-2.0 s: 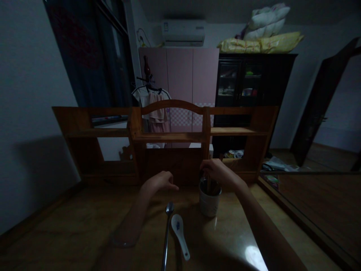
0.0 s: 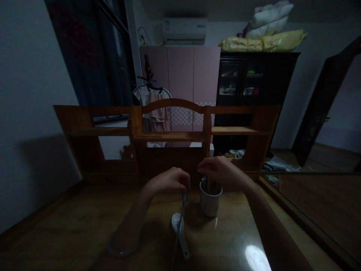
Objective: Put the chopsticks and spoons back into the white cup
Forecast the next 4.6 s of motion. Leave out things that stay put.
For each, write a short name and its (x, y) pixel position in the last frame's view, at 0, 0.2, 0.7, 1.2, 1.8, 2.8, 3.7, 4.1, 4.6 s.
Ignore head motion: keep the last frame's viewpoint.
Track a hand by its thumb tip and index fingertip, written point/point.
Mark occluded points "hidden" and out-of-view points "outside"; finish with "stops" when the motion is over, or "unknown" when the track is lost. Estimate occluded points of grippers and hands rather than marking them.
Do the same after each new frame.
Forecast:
long metal spoon: (180, 225) (188, 221) (201, 214) (197, 184) (207, 167) (209, 175) (204, 185) (203, 186) (202, 187)
left hand: (187, 192)/(190, 190) (194, 188)/(196, 187) (199, 176)/(200, 175) (191, 157)/(200, 159) (204, 176)/(206, 176) (160, 143)/(176, 151) (157, 140)/(170, 149) (155, 139)/(168, 149) (151, 137)/(165, 148)
right hand: (201, 171)/(199, 171) (196, 190)/(199, 191) (199, 182)/(199, 185) (207, 154)/(202, 156) (214, 163)/(207, 147) (209, 165)/(205, 159) (205, 184)/(199, 176) (206, 192)/(197, 181) (205, 185)/(200, 173)

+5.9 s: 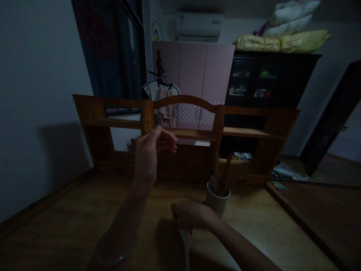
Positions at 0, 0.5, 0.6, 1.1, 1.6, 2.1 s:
white ceramic spoon with blue pattern: (184, 235) (170, 210) (179, 195) (233, 169) (246, 173) (247, 175)
left hand: (161, 128)/(175, 141) (163, 129)/(175, 141) (171, 131)/(181, 143) (222, 184)/(234, 170) (227, 180)/(233, 169) (224, 180)/(239, 165)
right hand: (184, 225)/(177, 221) (180, 198)/(173, 197) (187, 185)/(183, 185) (232, 159)/(236, 158) (247, 153)/(249, 167) (258, 153)/(255, 179)

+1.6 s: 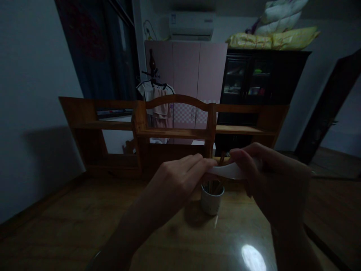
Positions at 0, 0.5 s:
right hand: (229, 150)/(234, 164) (238, 150)/(238, 177)

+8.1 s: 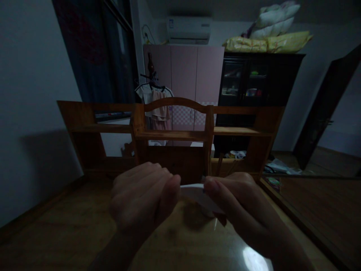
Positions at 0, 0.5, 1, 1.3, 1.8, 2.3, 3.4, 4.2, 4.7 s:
white ceramic spoon with blue pattern: (195, 193) (200, 201) (193, 185) (198, 190) (234, 176) (216, 182) (211, 192) stops
left hand: (177, 177)/(172, 195) (177, 173)/(174, 197) (191, 152)/(175, 178) (201, 161)/(188, 183) (165, 140)/(165, 155) (161, 152)/(166, 162) (159, 151)/(161, 161) stops
right hand: (205, 189)/(214, 221) (207, 192)/(229, 233) (213, 198)/(206, 179) (219, 197)/(210, 194) (240, 169)/(237, 168) (217, 175)/(217, 174) (213, 193)/(213, 191) (215, 195)/(217, 199) (207, 192)/(216, 198)

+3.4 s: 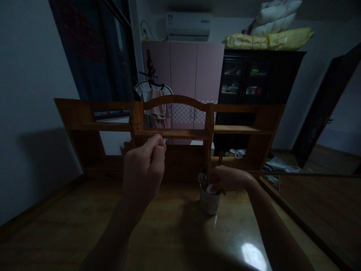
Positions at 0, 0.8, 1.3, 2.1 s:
right hand: (214, 191)/(214, 189) (215, 193)/(217, 197) (207, 190)/(216, 196) (197, 171)/(196, 171)

